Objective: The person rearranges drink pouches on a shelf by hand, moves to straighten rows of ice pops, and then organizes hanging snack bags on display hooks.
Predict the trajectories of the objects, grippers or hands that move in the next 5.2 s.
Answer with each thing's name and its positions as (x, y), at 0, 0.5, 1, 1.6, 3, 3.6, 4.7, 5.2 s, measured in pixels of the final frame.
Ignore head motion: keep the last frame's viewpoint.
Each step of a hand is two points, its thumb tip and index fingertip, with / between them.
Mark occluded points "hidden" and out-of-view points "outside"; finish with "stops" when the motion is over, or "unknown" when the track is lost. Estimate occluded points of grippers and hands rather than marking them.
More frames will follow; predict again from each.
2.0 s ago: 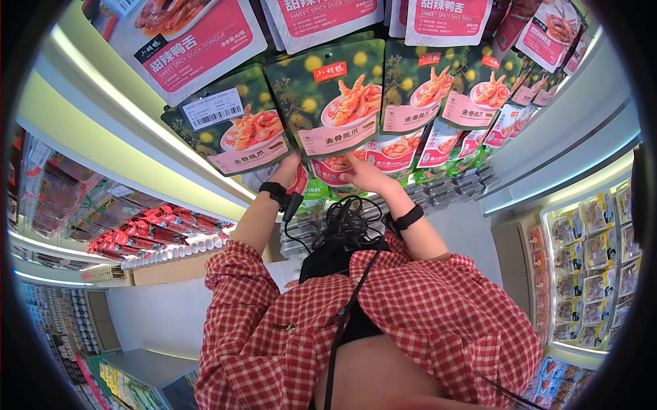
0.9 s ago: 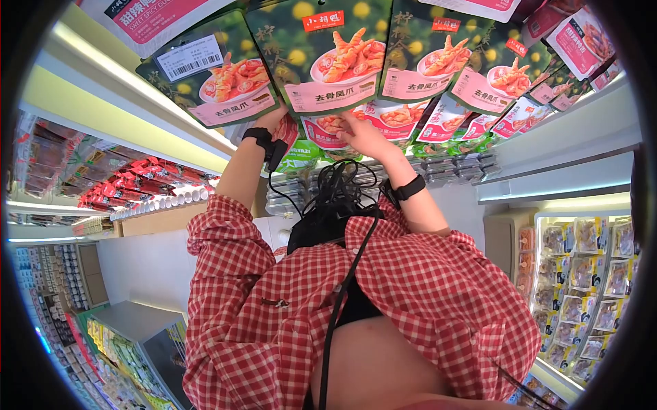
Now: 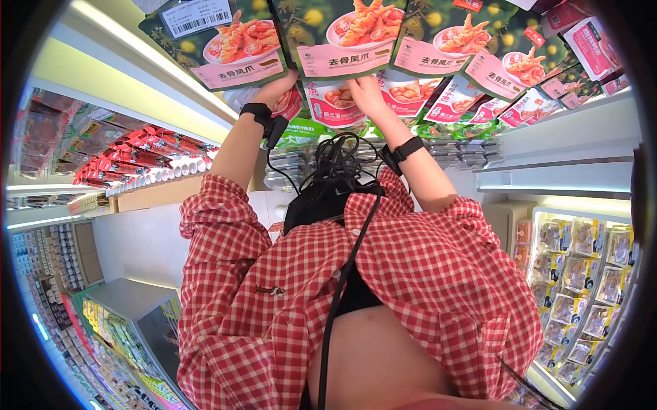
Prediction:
bright green snack bag: (299, 133) (299, 133) (299, 133) (275, 166) (235, 193) (226, 197) (251, 149) (250, 150)
left hand: (298, 66)/(300, 64) (304, 67)/(305, 65) (298, 65)/(311, 70) (259, 144)/(267, 142) (233, 205)/(234, 199) (229, 196)/(231, 192) (275, 130)/(270, 134) (276, 130)/(271, 133)
right hand: (342, 78)/(342, 72) (347, 73)/(344, 69) (343, 72)/(339, 65) (351, 102)/(348, 99) (390, 139)/(389, 135) (308, 120)/(302, 112) (306, 107)/(296, 104) (307, 117)/(299, 101)

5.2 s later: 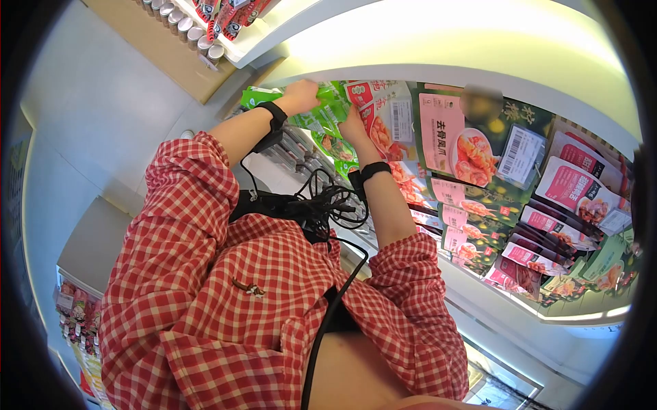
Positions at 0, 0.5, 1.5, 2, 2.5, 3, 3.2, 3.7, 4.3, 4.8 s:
bright green snack bag: (303, 109) (310, 123) (303, 120) (312, 128) (301, 135) (300, 137) (303, 135) (296, 143) (302, 150) (293, 148)
white and pink lemon chicken feet bags: (382, 121) (382, 121) (382, 121) (382, 121) (341, 122) (316, 110) (329, 118) (331, 126) (334, 147) (333, 139)
left hand: (319, 104)/(309, 97) (312, 116)/(302, 108) (313, 104)/(298, 101) (301, 121)/(300, 106) (339, 134)/(346, 133) (339, 119)/(351, 120) (343, 126)/(351, 126) (324, 148)/(324, 146) (317, 172)/(316, 170) (335, 153)/(346, 150)
right hand: (341, 119)/(349, 101) (338, 97)/(338, 91) (323, 117)/(327, 111) (326, 125)/(328, 121) (311, 131)/(312, 128) (310, 132)/(312, 129) (308, 131)/(311, 127) (308, 136)/(309, 133) (312, 136)/(312, 134) (318, 134)/(318, 129)

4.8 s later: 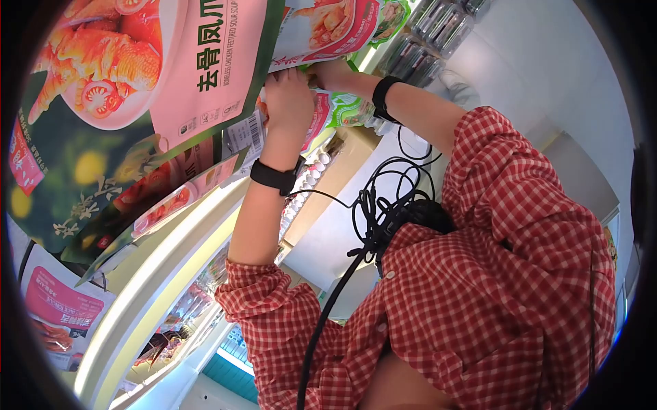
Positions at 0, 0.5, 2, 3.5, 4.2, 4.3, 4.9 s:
bright green snack bag: (344, 107) (331, 106) (329, 119) (348, 52) (345, 55) (344, 55) (356, 56)
white and pink lemon chicken feet bags: (275, 128) (286, 109) (259, 146) (275, 120) (276, 128) stops
left hand: (307, 89)/(296, 73) (290, 71)/(277, 60) (305, 131)/(301, 131) (345, 96)/(341, 87) (376, 82)/(360, 65) (375, 83)/(356, 67) (368, 88)/(354, 68)
right hand: (314, 83)/(312, 81) (313, 94)/(311, 87) (316, 112)/(316, 107) (296, 73)/(290, 70) (277, 71)/(273, 73) (271, 79)/(269, 81) (270, 84)/(260, 82)

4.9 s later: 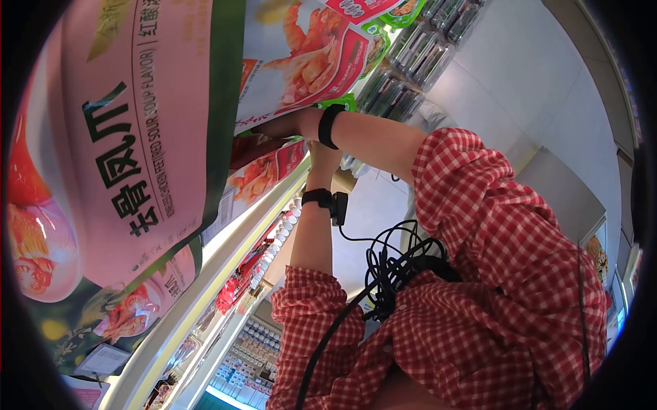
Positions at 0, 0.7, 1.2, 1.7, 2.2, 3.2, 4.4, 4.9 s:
bright green snack bag: (334, 104) (319, 112) (287, 135) (300, 129) (253, 144) stops
white and pink lemon chicken feet bags: (255, 179) (255, 179) (238, 202) (233, 198) (220, 173) (220, 173) (260, 122) (269, 117)
left hand: (346, 134)/(332, 115) (339, 140)/(330, 128) (333, 153)/(325, 141) (328, 155)/(321, 145) (291, 188)/(288, 182) (219, 148)/(223, 136) (258, 137)/(261, 133) (262, 144)/(263, 138)
right hand: (251, 134)/(242, 133) (254, 147)/(244, 139) (275, 177)/(256, 174) (272, 160)/(253, 160) (310, 136)/(299, 128) (286, 137)/(276, 120) (337, 118)/(327, 110) (341, 119)/(330, 115)

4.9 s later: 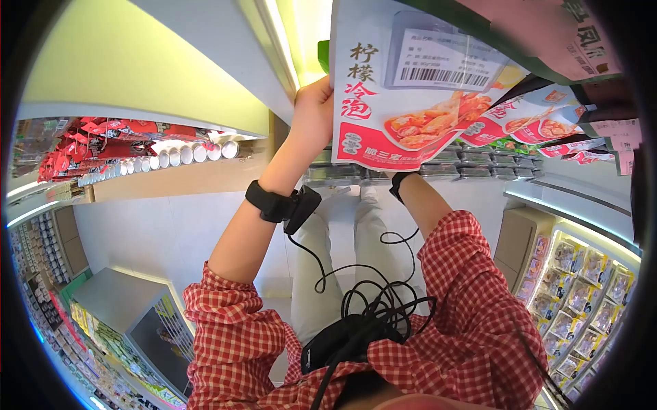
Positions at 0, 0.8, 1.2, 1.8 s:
white and pink lemon chicken feet bags: (416, 94) (425, 71) (423, 84) (414, 65)
left hand: (349, 88)/(354, 81) (360, 71)/(362, 68) (354, 89)/(359, 82) (327, 103)/(334, 110)
right hand: (367, 139)/(365, 125) (359, 122)/(360, 106) (370, 118)/(371, 104) (394, 110)/(393, 103)

